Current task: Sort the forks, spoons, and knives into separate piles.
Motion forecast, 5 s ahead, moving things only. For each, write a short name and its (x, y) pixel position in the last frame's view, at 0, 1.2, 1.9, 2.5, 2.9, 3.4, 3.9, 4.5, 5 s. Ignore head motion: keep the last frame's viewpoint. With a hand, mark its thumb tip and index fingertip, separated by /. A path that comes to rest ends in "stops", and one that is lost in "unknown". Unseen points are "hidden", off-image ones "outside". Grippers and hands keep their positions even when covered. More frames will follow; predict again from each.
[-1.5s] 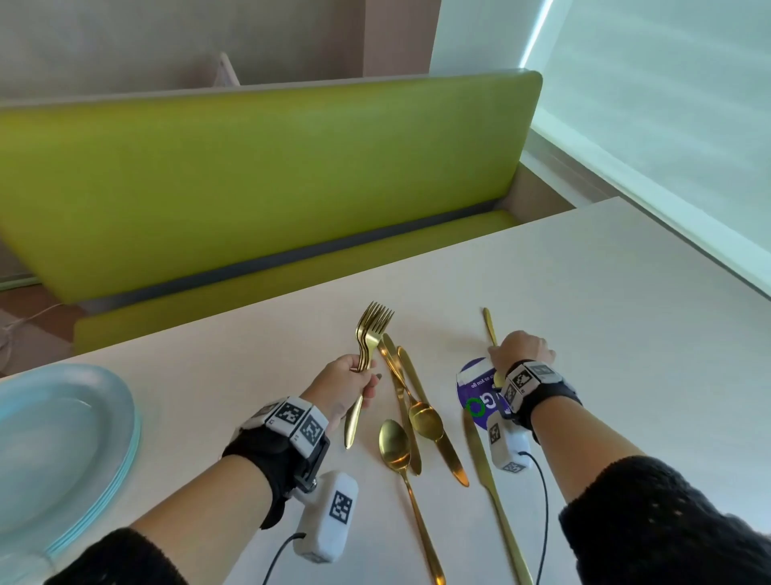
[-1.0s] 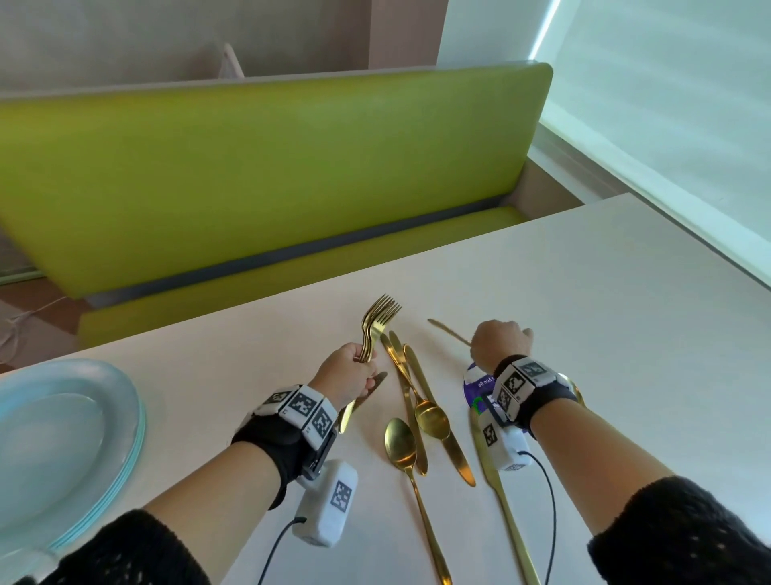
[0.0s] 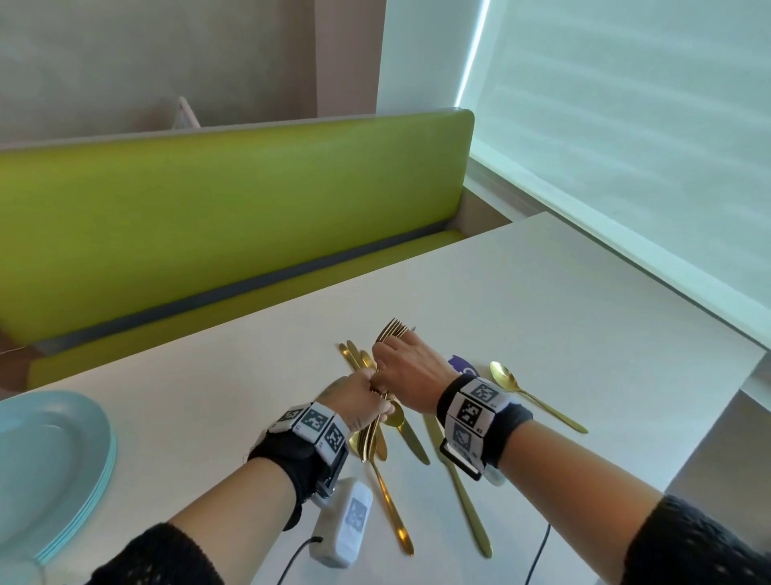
bunch of gold forks: (378, 384) (369, 381) (362, 378) (338, 373) (306, 369) (298, 373) (294, 361) (308, 441) (302, 414)
gold spoon: (379, 388) (377, 376) (369, 371) hidden hidden hidden hidden hidden hidden
gold spoon: (532, 397) (515, 398) (388, 376) (347, 369) (314, 367) (307, 368) hidden hidden hidden
gold spoon: (387, 405) (387, 405) (387, 405) (387, 405) (387, 405) (366, 381) (349, 390) (329, 410) (312, 402)
left hand: (391, 410)/(395, 395) (377, 380)/(386, 383) (377, 383)/(379, 376) (353, 387)/(350, 368) (313, 379)/(319, 360) (308, 381)/(312, 364) (290, 369)/(304, 362) (330, 424)/(337, 417) (314, 427)/(318, 419)
right hand: (397, 413)/(390, 405) (537, 402)/(528, 405) (383, 379)/(388, 382) (348, 365)/(351, 376) (379, 363)/(378, 376) (377, 387)/(378, 392) (352, 368)/(348, 368) (348, 420)/(343, 415) (373, 446)/(387, 443)

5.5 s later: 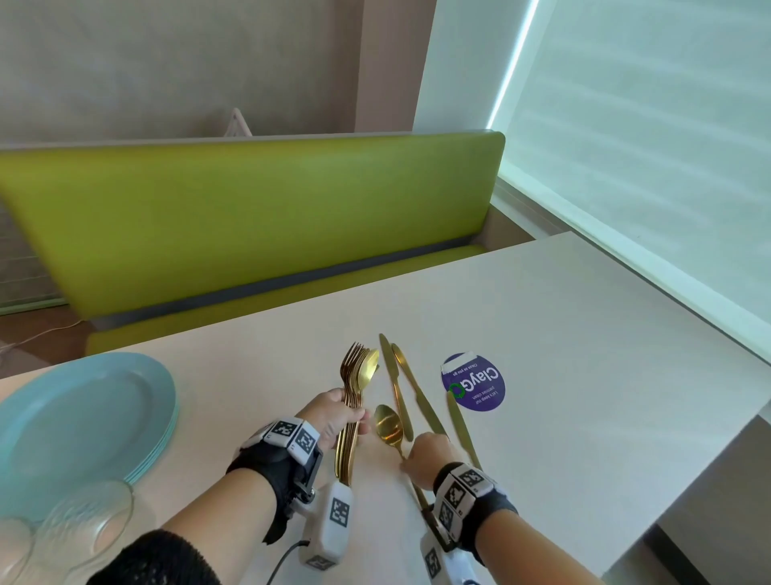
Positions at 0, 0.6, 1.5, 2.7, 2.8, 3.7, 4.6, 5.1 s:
bunch of gold forks: (349, 406) (371, 410) (318, 534) outside outside hidden hidden hidden
gold spoon: (357, 398) (381, 406) hidden hidden hidden hidden hidden hidden
gold spoon: (404, 460) (396, 405) (328, 534) hidden hidden hidden hidden hidden
gold knife: (464, 434) (464, 434) (464, 434) (464, 434) (464, 434) (464, 434) (471, 455) (425, 405)
left hand: (362, 414)/(365, 406) (388, 414)/(391, 404) (336, 564)/(340, 528) outside outside outside (402, 430)/(397, 427) (402, 398)/(402, 408)
right hand: (408, 459)/(416, 456) (389, 404)/(395, 417) (328, 533)/(344, 552) outside outside outside (480, 480)/(489, 478) (426, 420)/(428, 433)

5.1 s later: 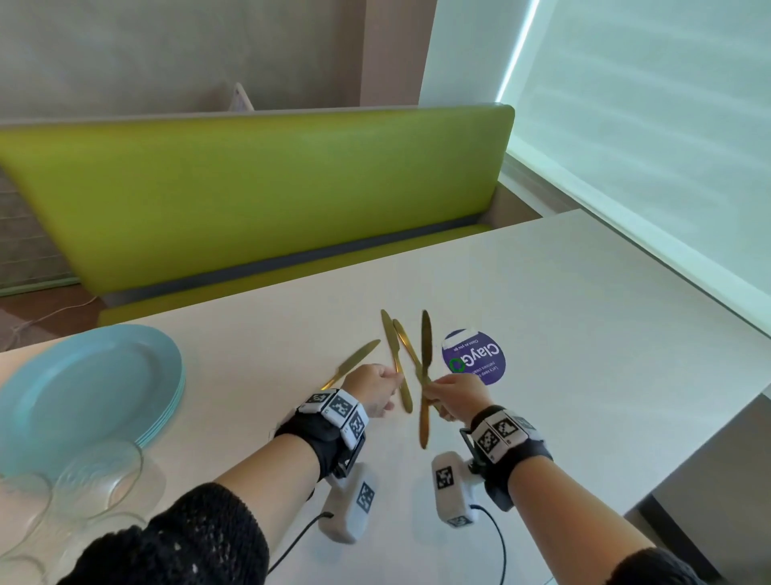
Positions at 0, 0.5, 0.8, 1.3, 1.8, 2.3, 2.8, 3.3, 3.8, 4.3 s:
gold knife: (425, 379) (358, 358) (344, 345) (338, 338) (323, 320) (346, 354) (325, 349) (323, 349) (314, 349) (308, 359)
gold knife: (414, 358) (414, 358) (414, 358) (418, 352) (393, 339) (348, 359) (330, 353) (327, 353) (319, 351) (311, 362)
gold knife: (396, 361) (396, 361) (396, 361) (396, 361) (396, 361) (396, 361) (396, 361) (399, 363) (357, 347) (315, 368)
left hand: (401, 370)/(401, 380) (359, 356)/(367, 363) (340, 346)/(352, 358) (337, 345)/(348, 353) (318, 332)/(331, 327) (338, 374)/(353, 371) (330, 356)/(339, 361) (329, 351)/(338, 359) (328, 364)/(331, 354) (324, 362)/(328, 370)
right hand: (425, 392)/(426, 403) (391, 374)/(389, 379) (424, 352)/(424, 356) (421, 356)/(427, 358) (404, 329)/(401, 332) (360, 381)/(357, 375) (397, 362)/(404, 352) (397, 374)/(407, 375) (360, 359)/(357, 365) (318, 377)/(315, 384)

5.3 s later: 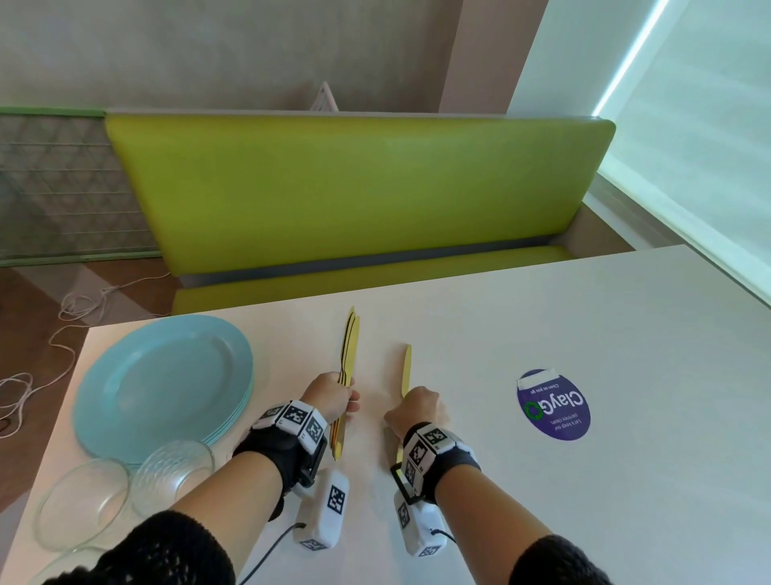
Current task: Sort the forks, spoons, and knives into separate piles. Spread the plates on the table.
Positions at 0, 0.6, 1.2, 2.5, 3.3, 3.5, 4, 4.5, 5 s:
gold knife: (345, 381) (381, 414) (326, 577) outside stops
gold knife: (346, 382) (381, 414) (328, 574) outside hidden hidden hidden hidden hidden
gold knife: (347, 384) (382, 414) (327, 575) outside hidden hidden hidden hidden hidden
gold knife: (404, 398) (386, 418) outside outside hidden hidden hidden hidden hidden
light blue plate: (164, 386) (164, 386) (164, 386) (164, 386) (164, 386) (164, 386) (172, 387) (194, 316) (287, 342)
light blue plate: hidden hidden hidden hidden hidden hidden (173, 396) (193, 325) (274, 374)
left hand: (348, 387)/(356, 385) (391, 405)/(397, 423) outside outside (65, 485)/(92, 457) (69, 353)/(77, 351) (91, 401)/(89, 404) (112, 305)/(106, 307) (184, 271)/(207, 300)
right hand: (399, 415)/(398, 417) (394, 416)/(391, 433) (427, 559)/(426, 570) outside (274, 501)/(294, 505) (257, 405)/(276, 422) (225, 396)/(255, 376) (253, 341)/(285, 313) (357, 421)/(382, 390)

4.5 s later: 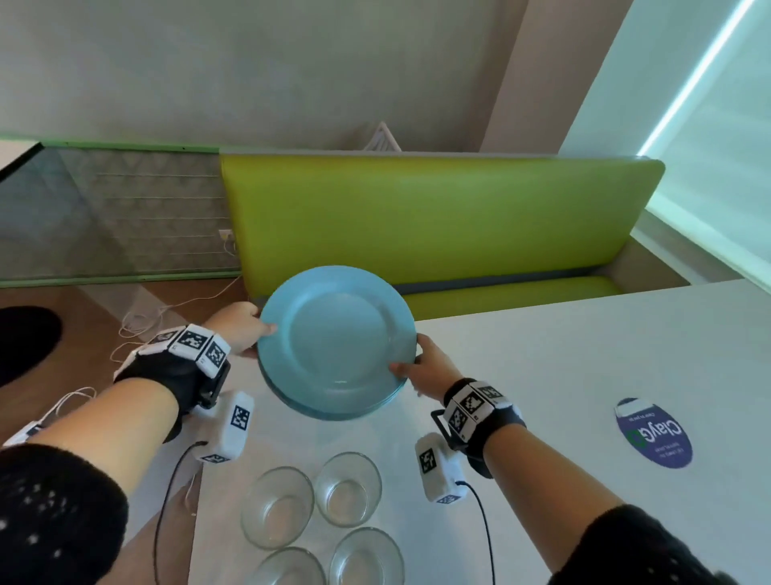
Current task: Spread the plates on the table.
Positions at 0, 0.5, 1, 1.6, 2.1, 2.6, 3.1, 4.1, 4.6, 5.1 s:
light blue plate: (337, 339) (479, 359) (653, 453) (751, 542) (640, 584) outside outside outside stops
light blue plate: hidden hidden hidden (507, 402) (487, 424) (476, 434) (482, 448) (712, 439) outside outside
light blue plate: hidden hidden hidden hidden hidden hidden hidden hidden outside (744, 409)
light blue plate: (337, 347) (468, 394) (642, 500) (510, 421) (489, 442) (477, 453) (483, 468) (717, 452) (673, 410) (654, 390)
left hand: (273, 328)/(270, 329) (407, 303)/(384, 326) (543, 379)/(513, 408) (441, 366)/(410, 379) (417, 387)/(397, 400) (405, 391)/(388, 405) (412, 403)/(395, 415) (645, 368)/(608, 390) (625, 356)/(597, 367) (609, 347)/(580, 357)
right hand: (390, 364)/(408, 338) (563, 438)/(568, 412) outside outside outside outside outside outside outside outside

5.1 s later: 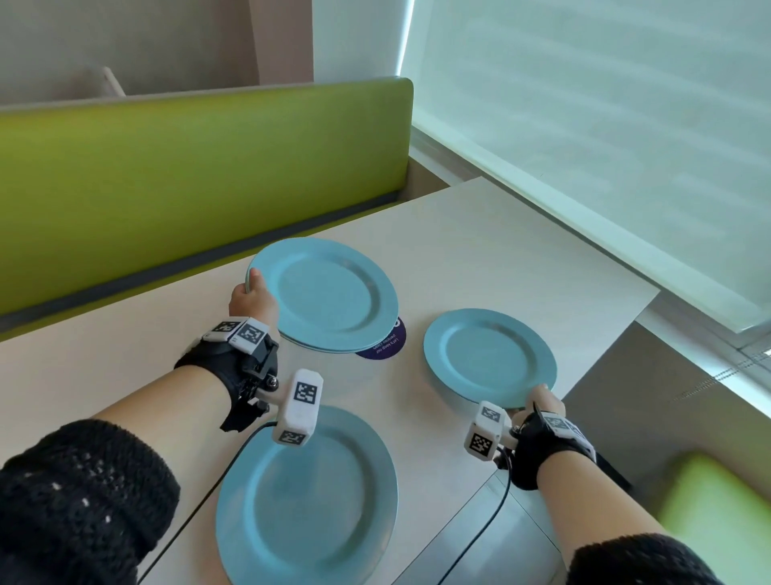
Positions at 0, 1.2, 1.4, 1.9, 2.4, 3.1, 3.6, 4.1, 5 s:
light blue plate: (323, 293) (339, 317) (302, 316) (278, 324) (243, 333) (219, 328) stops
light blue plate: (323, 297) (339, 321) (300, 319) (97, 318) (77, 317) (89, 315) (227, 293) (378, 276) (377, 255)
left hand: (251, 269)/(254, 286) (248, 277)/(263, 301) (199, 282)/(219, 300) outside/(7, 327) outside outside/(13, 324) (155, 286)/(173, 289) (209, 280)/(206, 284) (217, 287)/(215, 291)
right hand: (536, 389)/(527, 396) (397, 314)/(398, 324) (358, 312)/(357, 317) (322, 319)/(323, 320) (259, 328)/(274, 341) (224, 346)/(245, 348) (294, 309)/(291, 306) (407, 299)/(406, 300) (387, 262)/(399, 280)

